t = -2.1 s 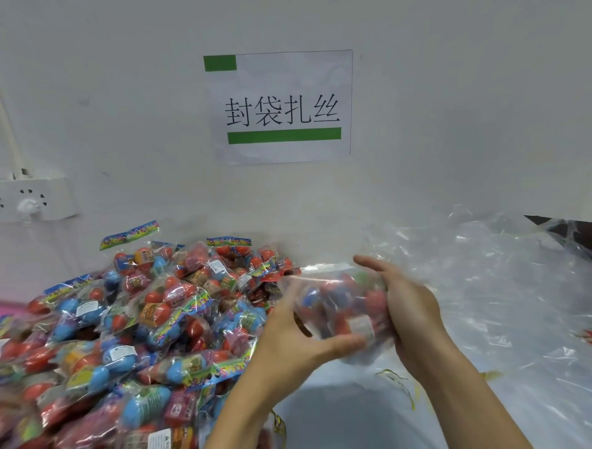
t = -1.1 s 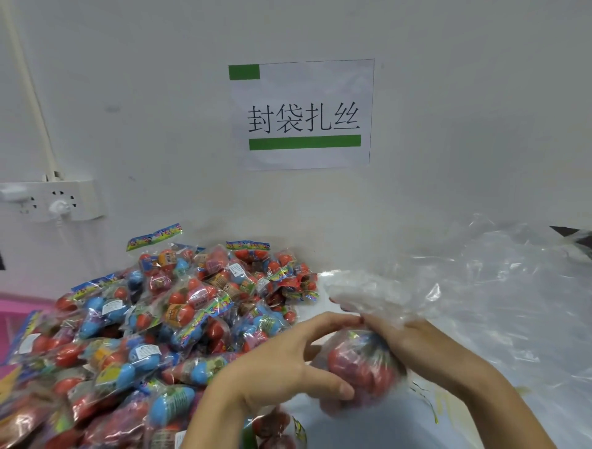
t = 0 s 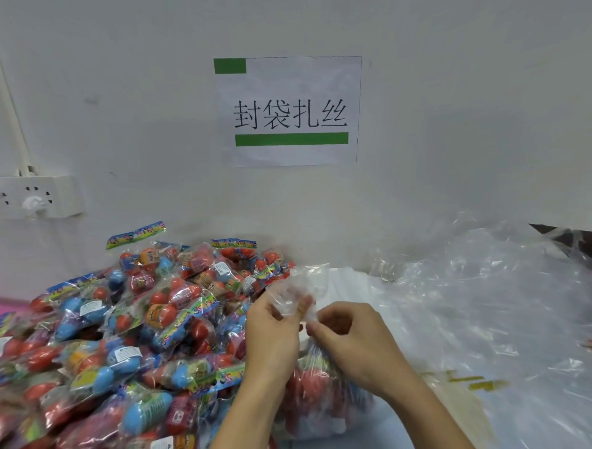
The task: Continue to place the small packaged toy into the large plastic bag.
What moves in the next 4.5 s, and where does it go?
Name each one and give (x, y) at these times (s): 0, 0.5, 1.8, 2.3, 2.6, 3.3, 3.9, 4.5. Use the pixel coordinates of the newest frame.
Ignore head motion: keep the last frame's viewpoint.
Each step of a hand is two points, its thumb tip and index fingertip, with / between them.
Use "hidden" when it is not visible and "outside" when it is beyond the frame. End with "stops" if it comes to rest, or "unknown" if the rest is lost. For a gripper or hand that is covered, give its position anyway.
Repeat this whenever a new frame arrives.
clear plastic bag filled with toys: (322, 389) (327, 381) (337, 376) (346, 378) (341, 379) (343, 379) (337, 377) (329, 378)
gold wire twist tie: hidden hidden (387, 353) (342, 323) (336, 331) (332, 333) hidden hidden
left hand: (309, 291)/(310, 290) (324, 301)/(324, 324) (334, 302)/(333, 323) (335, 305)/(338, 343) (331, 312)/(322, 345) (332, 309)/(333, 341) (330, 304)/(350, 324) (323, 307)/(331, 317)
right hand: (307, 319)/(307, 333) (327, 319)/(310, 327) (399, 351)/(407, 362) (340, 320)/(346, 336) (341, 329)/(329, 334) (333, 333)/(331, 329) (333, 326)/(332, 323) (325, 329)/(313, 332)

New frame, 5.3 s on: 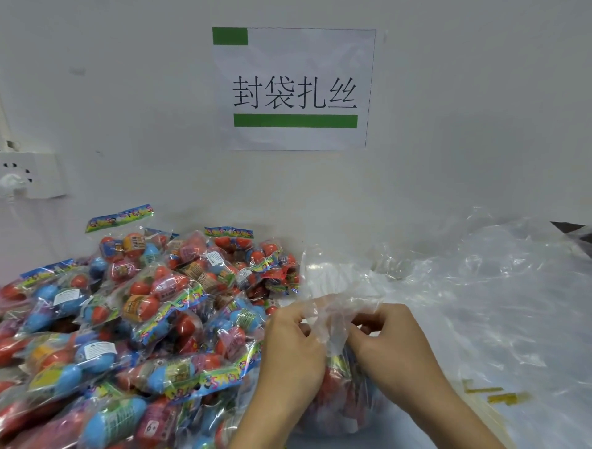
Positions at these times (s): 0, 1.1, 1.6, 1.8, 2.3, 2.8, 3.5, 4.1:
gold wire twist tie: hidden (334, 328) (331, 329) (328, 329) (336, 324) (335, 316) (342, 326) (340, 327)
left hand: (338, 305)/(353, 299) (344, 296)/(349, 309) (334, 302)/(353, 300) (331, 300)/(353, 297) (334, 308)/(351, 314) (334, 320)/(338, 328) (331, 325)/(351, 325) (339, 319)/(339, 331)
right hand: (331, 319)/(322, 328) (339, 332)/(326, 324) (333, 328)/(327, 338) (333, 326)/(326, 345) (339, 319)/(335, 340) (341, 315)/(339, 330) (346, 324)/(342, 341) (342, 320)/(334, 335)

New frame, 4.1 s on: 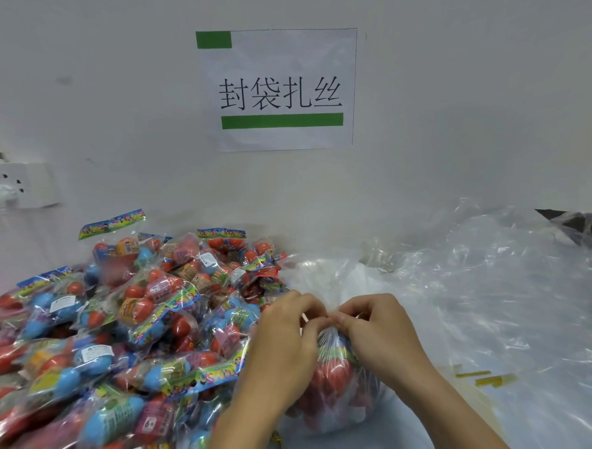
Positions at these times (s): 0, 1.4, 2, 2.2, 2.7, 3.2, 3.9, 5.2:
clear plastic bag filled with toys: (337, 381) (328, 381) (322, 368) (317, 368) (323, 362) (342, 341) (350, 332) (393, 283)
gold wire twist tie: (330, 320) (326, 313) (326, 312) (318, 313) (323, 305) (341, 293) (358, 290) hidden
left hand: (328, 312)/(329, 324) (312, 317)/(330, 309) (320, 310)/(327, 324) (316, 314)/(334, 321) (321, 298)/(324, 305) (344, 304)/(351, 285) (342, 296)/(342, 281) (341, 289)/(340, 263)
right hand: (332, 314)/(324, 328) (329, 305)/(323, 316) (324, 309)/(323, 316) (322, 308)/(318, 317) (328, 303)/(326, 310) (346, 287)/(342, 290) (360, 278)/(356, 291) (406, 263)/(396, 269)

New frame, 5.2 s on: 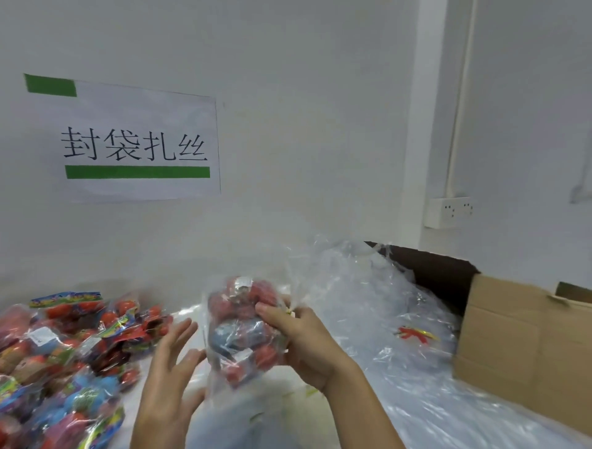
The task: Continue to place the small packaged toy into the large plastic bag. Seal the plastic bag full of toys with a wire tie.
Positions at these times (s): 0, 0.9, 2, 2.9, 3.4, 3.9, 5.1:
empty clear plastic bag: hidden hidden (320, 350) (267, 338) (185, 341) (195, 341) (189, 353)
left hand: (197, 345)/(196, 319) (218, 367)/(227, 350) (242, 398)/(255, 385) (231, 388)/(242, 382) (193, 345)/(181, 326) (155, 365)/(147, 330) (188, 370)/(170, 353)
right hand: (251, 311)/(250, 314) (384, 246)/(377, 234) (344, 368)/(355, 339) (276, 348)/(273, 350) (223, 351)/(197, 351) (242, 319)/(246, 325) (223, 344)/(240, 366)

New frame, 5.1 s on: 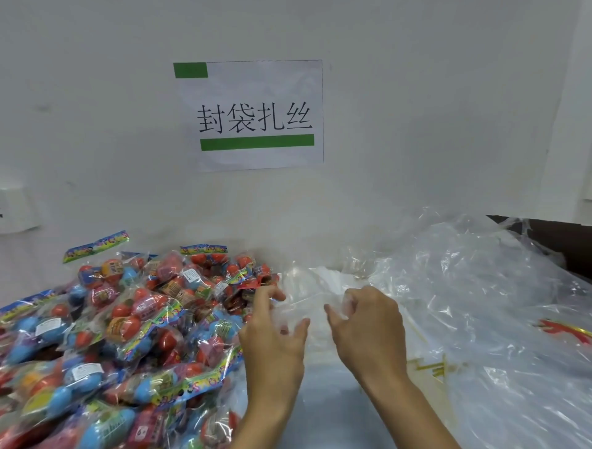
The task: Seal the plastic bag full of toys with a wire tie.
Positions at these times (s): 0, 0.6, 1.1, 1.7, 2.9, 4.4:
empty clear plastic bag: (310, 301) (301, 299) (312, 284) (387, 280) (370, 266) (370, 266)
packet of blue and red toy eggs: hidden hidden hidden hidden (292, 298) (322, 296)
packet of red toy eggs: hidden hidden hidden hidden (218, 350) (261, 291)
left hand: (303, 319)/(290, 300) (276, 310)/(277, 307) (295, 312)/(270, 305) (334, 317)/(303, 300) (312, 320)/(301, 270) (242, 293)/(254, 281)
right hand: (333, 302)/(354, 324) (319, 306)/(338, 322) (350, 312)/(352, 302) (422, 282)/(444, 283) (289, 293)/(275, 295) (339, 292)/(329, 299)

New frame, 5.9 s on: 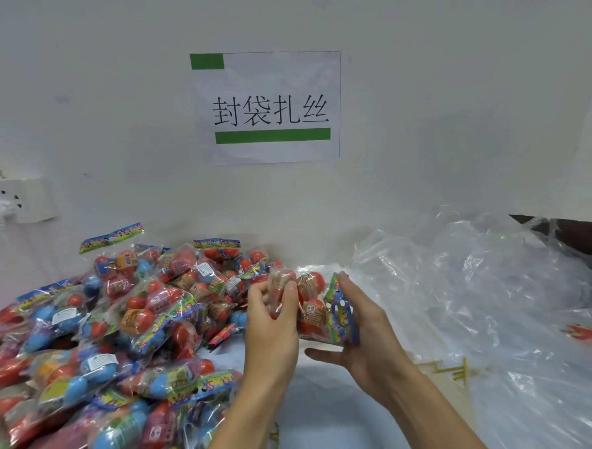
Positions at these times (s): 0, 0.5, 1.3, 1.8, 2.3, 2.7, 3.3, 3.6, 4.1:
empty clear plastic bag: (393, 264) (393, 264) (393, 264) (393, 264) (370, 251) (310, 265) (297, 299) (318, 286) (320, 281)
packet of blue and red toy eggs: (340, 319) (331, 312) (339, 310) (380, 282) (365, 284) (369, 303) (370, 273) (323, 356) (338, 304)
packet of red toy eggs: (305, 304) (303, 315) (319, 316) (364, 295) (386, 291) (404, 311) (403, 292) (353, 354) (348, 325)
left hand: (289, 280)/(289, 282) (301, 276)/(304, 286) (300, 276)/(294, 309) (286, 283)/(300, 287) (278, 284)/(292, 284) (214, 269)/(247, 283) (252, 290)/(250, 300) (287, 291)/(285, 303) (295, 291)/(296, 280)
right hand: (328, 278)/(301, 292) (304, 302)/(305, 290) (302, 316)/(313, 289) (354, 286)/(376, 281) (373, 278)/(368, 276) (407, 293)/(358, 289) (404, 269)/(368, 258) (342, 343)/(318, 320) (334, 318)/(338, 290)

